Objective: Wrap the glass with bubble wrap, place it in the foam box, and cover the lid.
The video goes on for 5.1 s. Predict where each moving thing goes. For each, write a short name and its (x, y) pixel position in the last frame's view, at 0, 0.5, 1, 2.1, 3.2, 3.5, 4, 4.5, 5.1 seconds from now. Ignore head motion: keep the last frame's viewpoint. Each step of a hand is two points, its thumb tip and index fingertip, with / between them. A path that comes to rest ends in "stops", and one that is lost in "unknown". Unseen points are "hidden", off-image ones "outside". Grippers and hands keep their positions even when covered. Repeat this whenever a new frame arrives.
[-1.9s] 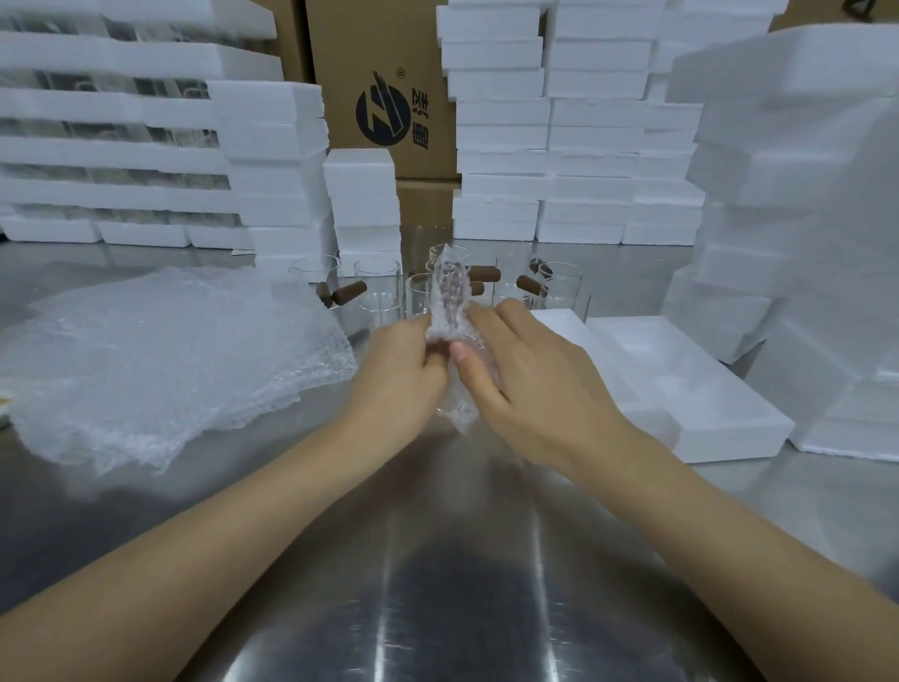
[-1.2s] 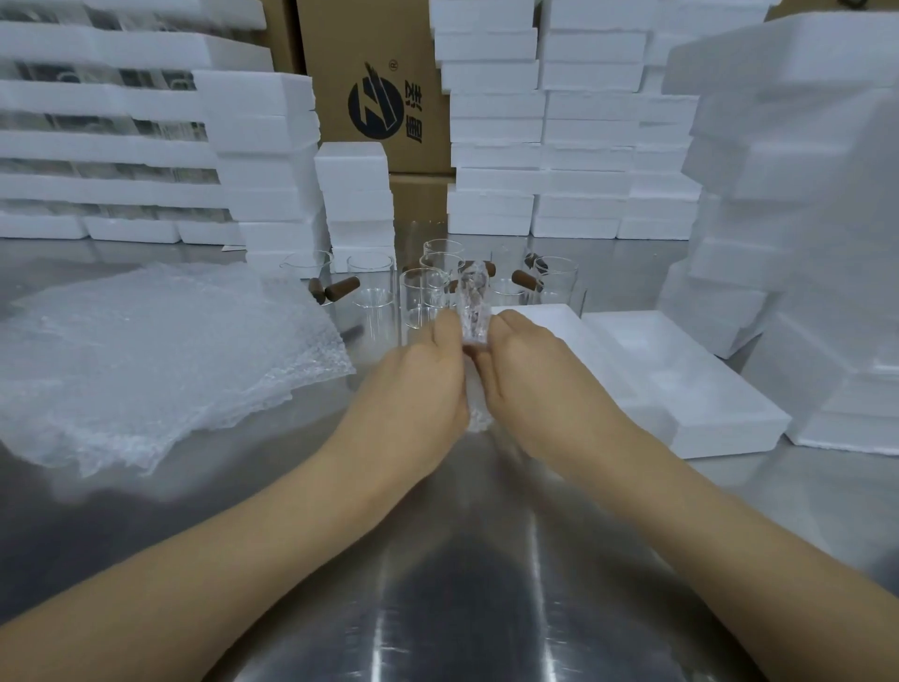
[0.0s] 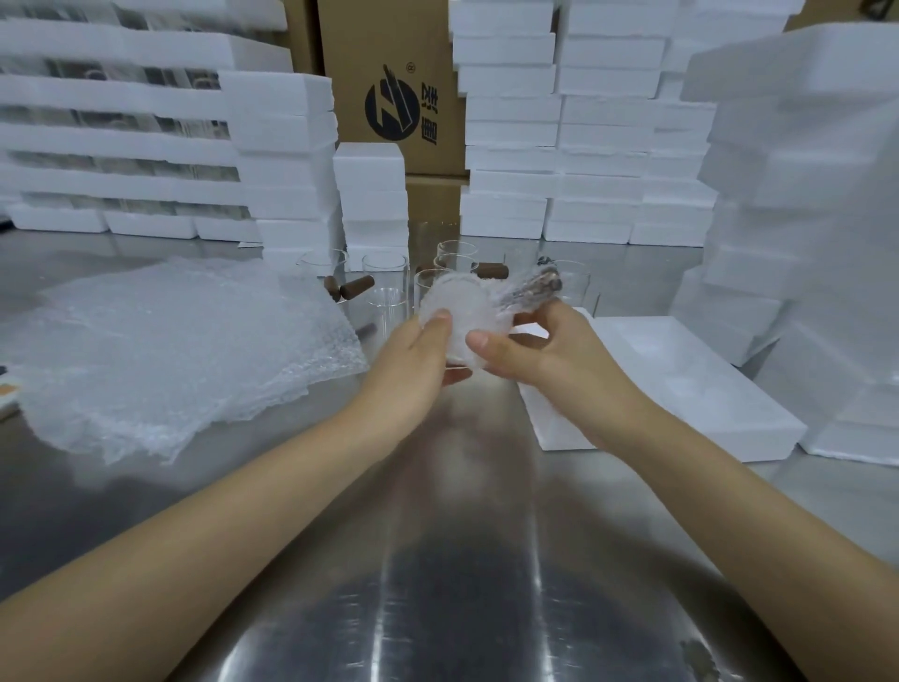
bubble-wrapped glass cup with wooden handle: (468, 315) (454, 308) (492, 320) (441, 313) (412, 348) (424, 351) (434, 347) (431, 360) (438, 360)
white foam box base: (576, 394) (576, 394) (576, 394) (573, 379) (395, 424) (393, 428) stops
left hand: (442, 308)/(478, 314) (412, 287)/(440, 250) (471, 291)/(454, 236) (427, 309)/(443, 305) (398, 339)/(416, 325) (413, 323)/(411, 287) (460, 328)/(462, 314) (437, 274)/(464, 285) (445, 276)/(479, 290)
right hand: (467, 333)/(479, 308) (529, 270)/(506, 235) (491, 291)/(476, 273) (585, 294)/(553, 288) (455, 433)/(431, 389) (442, 437)/(427, 393) (434, 437)/(428, 391) (427, 441)/(424, 392) (425, 440)/(424, 389)

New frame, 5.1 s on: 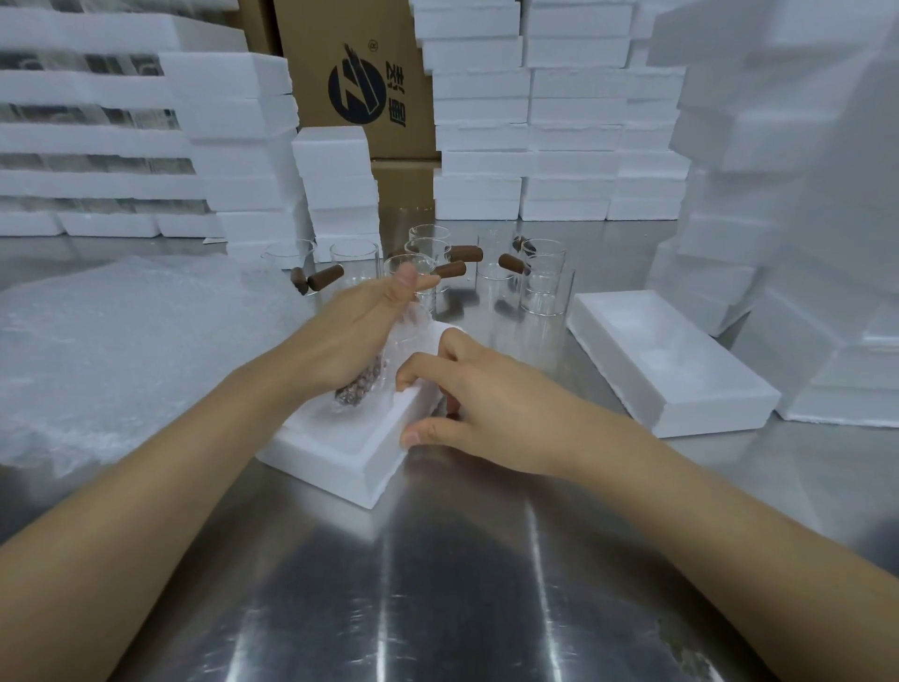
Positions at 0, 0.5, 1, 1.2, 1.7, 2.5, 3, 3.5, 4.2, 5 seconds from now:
bubble-wrapped glass cup with wooden handle: (396, 346) (462, 327) (462, 327) (462, 327) (473, 318) (480, 319) (482, 320) (475, 319) (475, 318) (458, 326)
white foam box base: (358, 426) (395, 390) (450, 365) stops
white foam box lid: (671, 363) (671, 363) (671, 363) (671, 363) (671, 363) (671, 363) (671, 363) (671, 363) (654, 377) (600, 123)
left hand: (403, 258)/(447, 273) (347, 217)/(392, 246) (430, 389)/(419, 296) (428, 386)/(414, 304) (482, 351)/(460, 284) (502, 363)/(471, 321) (497, 363)/(476, 343) (490, 355)/(467, 286) (447, 322)/(419, 343) (351, 208)/(399, 259)
right hand: (395, 430)/(393, 378) (404, 404)/(427, 360) (552, 296)/(538, 264) (538, 318)/(512, 261) (504, 328)/(487, 306) (511, 325)/(500, 297) (508, 323)/(497, 299) (528, 311)/(507, 285) (589, 329)/(608, 333) (642, 164)/(631, 169)

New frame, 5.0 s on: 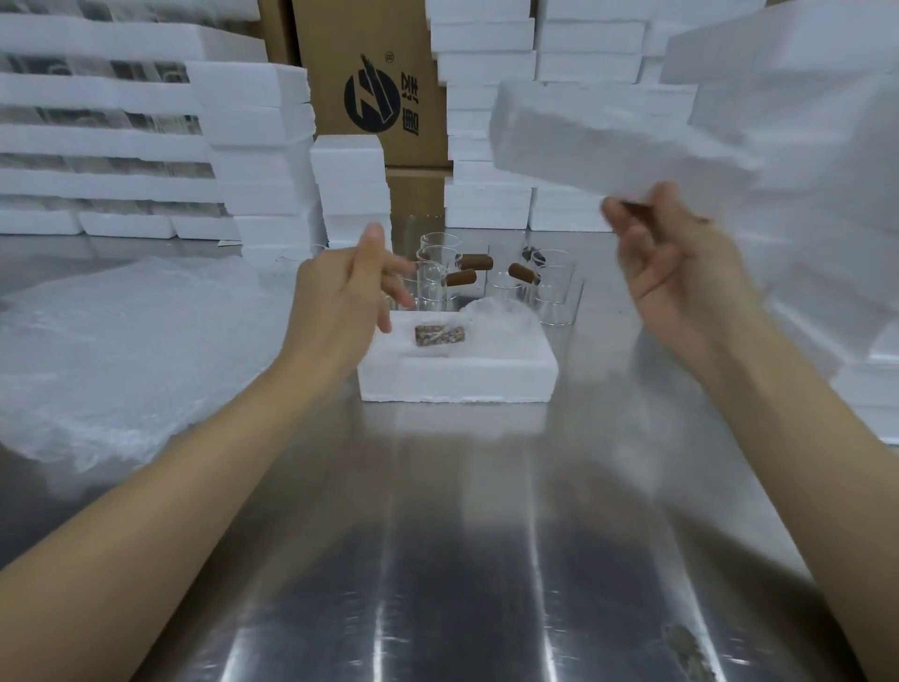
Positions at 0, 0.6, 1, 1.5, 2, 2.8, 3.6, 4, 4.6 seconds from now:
white foam box base: (458, 364) (458, 364) (458, 364) (468, 381) (476, 379) (491, 361) hidden hidden (333, 118)
white foam box lid: (618, 145) (449, 286) (468, 310) (467, 314) (476, 312) (492, 292) hidden hidden (338, 72)
left hand: (370, 217)/(414, 267) (380, 254)/(386, 282) (405, 285)/(415, 299) (401, 307)/(426, 294) (411, 302)/(436, 294) (433, 293)/(464, 285) unknown
right hand: (654, 181)/(645, 186) (544, 288)/(527, 250) (546, 301)/(541, 281) (552, 301)/(528, 271) (543, 296)/(536, 261) (582, 275)/(547, 248) (501, 342)/(471, 342) (497, 349)/(472, 347) (496, 348)/(474, 345)

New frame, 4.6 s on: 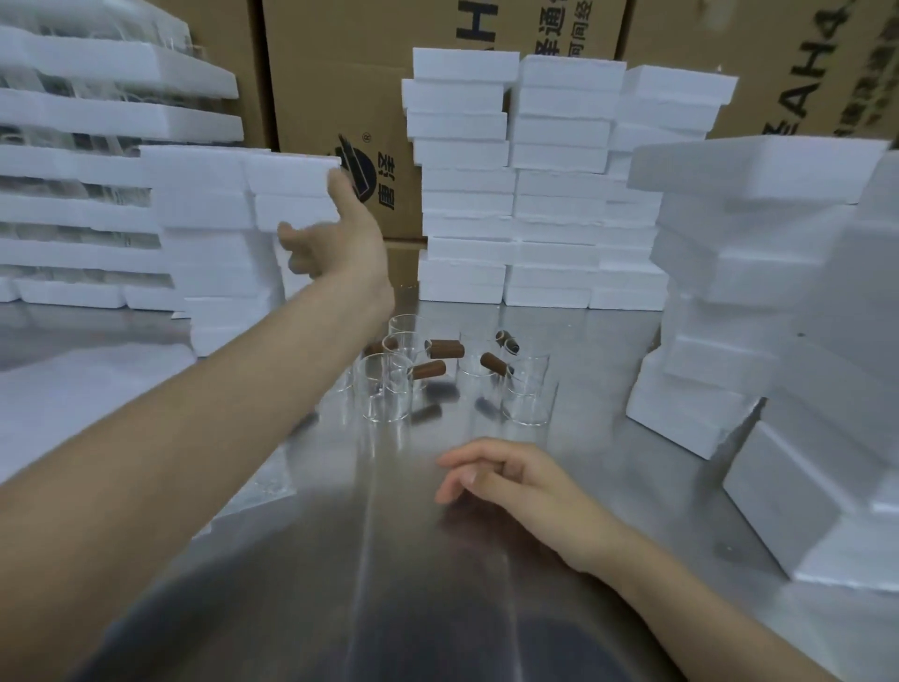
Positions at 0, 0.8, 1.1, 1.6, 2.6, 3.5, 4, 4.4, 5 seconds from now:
white foam tray: (759, 169) (747, 167) (552, 83) (467, 470) (430, 496) stops
glass cup with wooden handle: (385, 388) (385, 388) (385, 388) (384, 382) (381, 357) (459, 410) (457, 411) (473, 402) (498, 373)
bubble wrap sheet: hidden hidden hidden hidden hidden (74, 466) (83, 446) (274, 431) (340, 413)
left hand: (327, 181)/(291, 227) (448, 437)/(442, 479) (415, 413)/(420, 397) (389, 418)/(384, 382) (386, 374)/(374, 365) (146, 454)/(148, 476) (205, 378)/(194, 385) (355, 456)/(379, 433) (389, 364)/(363, 358)
right hand: (464, 471)/(438, 468) (734, 192)/(745, 142) (599, 214)/(579, 151) (548, 476)/(526, 466) (471, 460)/(482, 375) (468, 458)/(504, 410) (466, 456)/(499, 414) (485, 442)/(515, 420) (541, 402)/(539, 408)

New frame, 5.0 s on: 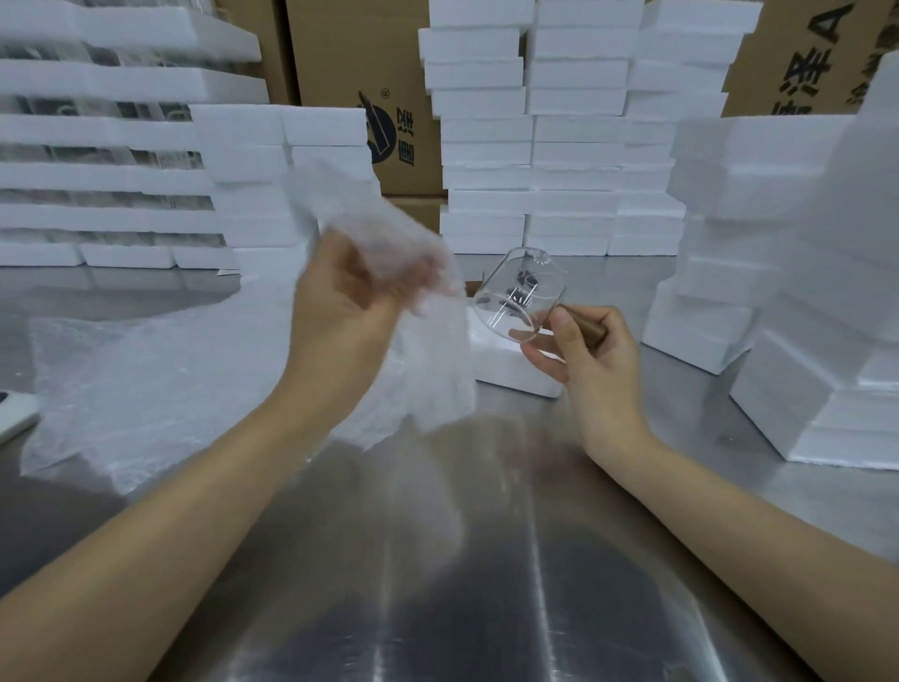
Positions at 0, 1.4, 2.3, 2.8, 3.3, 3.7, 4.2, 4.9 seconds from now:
glass cup with wooden handle: (520, 295) (481, 311) hidden hidden (420, 288) (460, 334) (486, 348) (501, 366)
bubble wrap sheet: (393, 302) (394, 351) (538, 344) (487, 309) (448, 281) (506, 314) (508, 337) (507, 365)
left hand: (431, 263)/(411, 255) (423, 311)/(434, 314) (618, 407)/(632, 394) (461, 276)/(444, 243) (405, 261)/(422, 276) (489, 339)/(470, 310) (525, 370)/(491, 316) (525, 374)/(533, 331)
right hand: (559, 309)/(557, 315) (517, 317)/(505, 336) unknown

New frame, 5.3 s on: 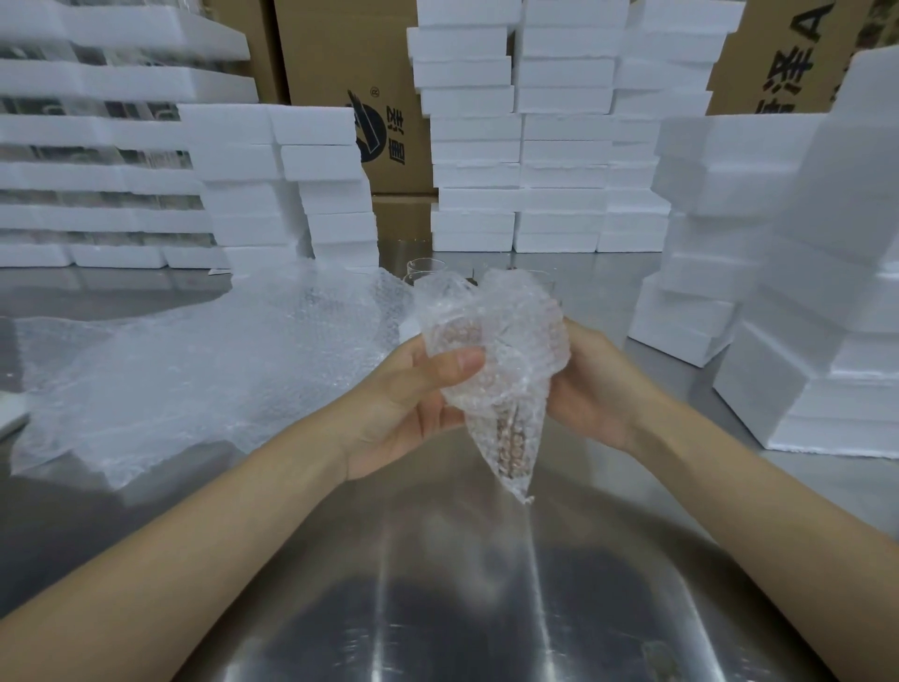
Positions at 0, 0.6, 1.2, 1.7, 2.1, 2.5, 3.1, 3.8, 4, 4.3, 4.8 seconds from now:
glass cup with wooden handle: (489, 359) (458, 338) (488, 352) (471, 383) (448, 342) (486, 350) (467, 382) (469, 386) (466, 401) (476, 407) (456, 347)
bubble wrap sheet: (496, 359) (456, 338) (488, 345) (471, 379) (453, 339) (488, 343) (467, 375) (469, 381) (466, 397) (476, 403) (456, 343)
left hand: (491, 356)/(517, 328) (488, 350)/(465, 317) (518, 391)/(509, 317) (439, 334)/(456, 294) (434, 338)/(407, 270) (506, 364)/(465, 297) (464, 356)/(456, 344) (460, 348)/(465, 330) (449, 364)/(447, 387) (449, 374)/(459, 381) (446, 337)/(452, 338)
right hand: (513, 315)/(472, 305) (501, 325)/(476, 329) (486, 371)/(459, 345) (466, 353)/(457, 307) (441, 362)/(421, 337) (502, 363)/(474, 351) (471, 346)/(466, 344) (469, 348)/(476, 348) (463, 367)/(477, 376) (473, 375)/(487, 362) (479, 336)/(455, 313)

